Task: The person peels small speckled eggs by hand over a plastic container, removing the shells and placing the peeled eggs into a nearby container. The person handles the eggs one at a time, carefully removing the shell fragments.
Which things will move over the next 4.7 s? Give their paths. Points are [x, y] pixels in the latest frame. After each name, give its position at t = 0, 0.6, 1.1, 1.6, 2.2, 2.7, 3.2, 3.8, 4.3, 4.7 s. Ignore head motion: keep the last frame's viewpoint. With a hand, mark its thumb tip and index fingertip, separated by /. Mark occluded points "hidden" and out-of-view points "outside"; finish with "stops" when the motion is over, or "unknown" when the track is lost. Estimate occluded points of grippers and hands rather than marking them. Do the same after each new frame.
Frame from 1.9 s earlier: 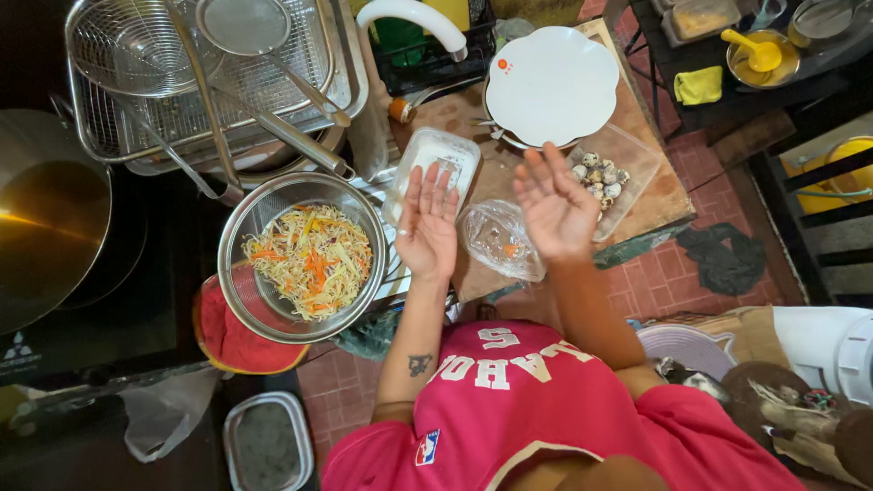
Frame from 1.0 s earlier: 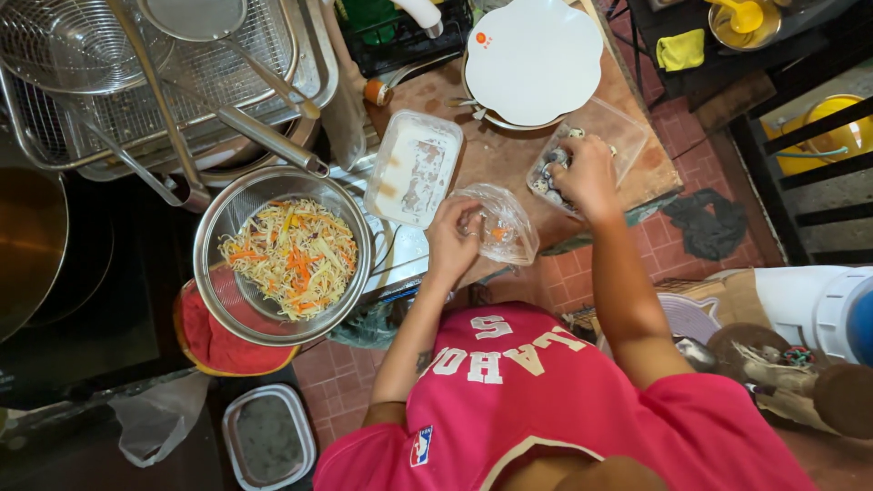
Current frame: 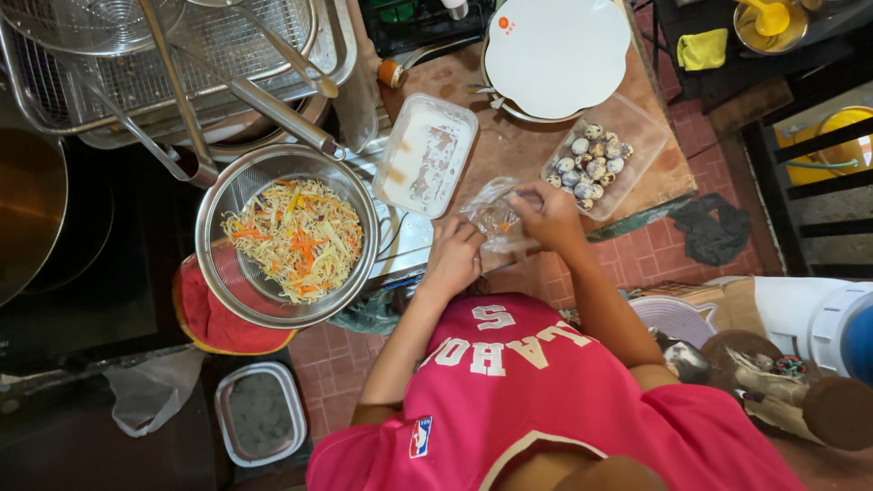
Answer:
small speckled quail egg: hidden [419, 235] [421, 237] [425, 237] [488, 208] [490, 211] [492, 216] [492, 213] [495, 214] [488, 211]
left hand: [474, 252]/[484, 239] [409, 232]/[413, 216] [415, 227]/[418, 214] [414, 227]/[417, 213] [485, 219]/[484, 194] [490, 221]/[493, 193] [490, 224]/[494, 196] [491, 222]/[492, 192] [495, 224]/[497, 194] [488, 218]/[485, 196]
right hand: [511, 201]/[519, 190] [438, 259]/[430, 247] [442, 271]/[433, 260] [445, 267]/[439, 261] [503, 207]/[497, 199] stops

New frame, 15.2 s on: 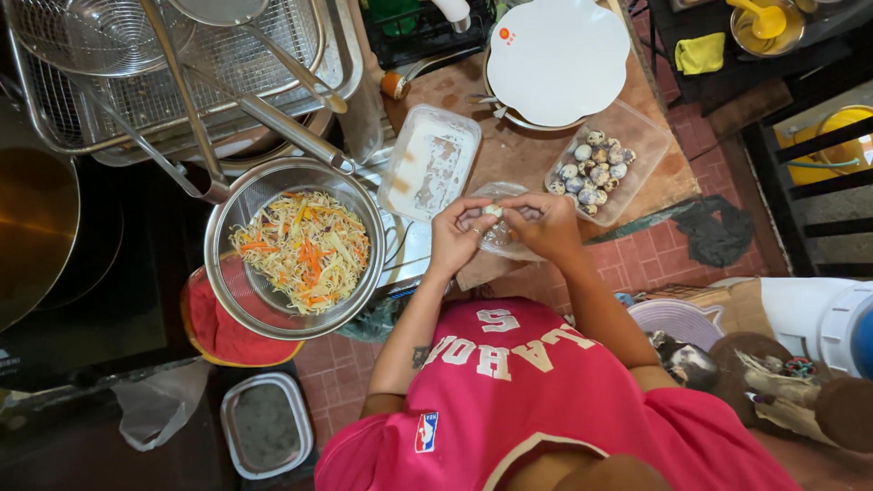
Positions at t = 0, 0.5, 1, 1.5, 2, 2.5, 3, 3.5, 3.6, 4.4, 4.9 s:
small speckled quail egg: [492, 211] [488, 214] [491, 207] [494, 209] [478, 198] [489, 202] [493, 203] stops
left hand: [493, 219]/[490, 202] [482, 220]/[486, 203] [490, 217]/[486, 199] [495, 221]/[488, 201] [472, 206]/[473, 187] [483, 210]/[484, 192] [490, 214]/[486, 195] stops

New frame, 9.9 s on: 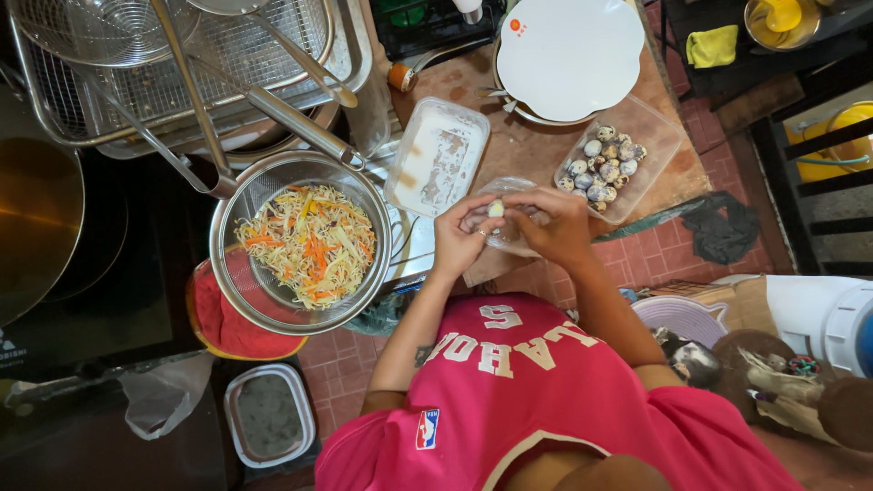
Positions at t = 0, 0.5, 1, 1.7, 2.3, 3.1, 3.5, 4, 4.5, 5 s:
right hand: [509, 211]/[510, 198] [508, 208]/[506, 196] [511, 206]/[510, 196] [515, 205]/[514, 196] [522, 215]/[514, 206] [526, 204]/[517, 202] [513, 209]/[512, 197] stops

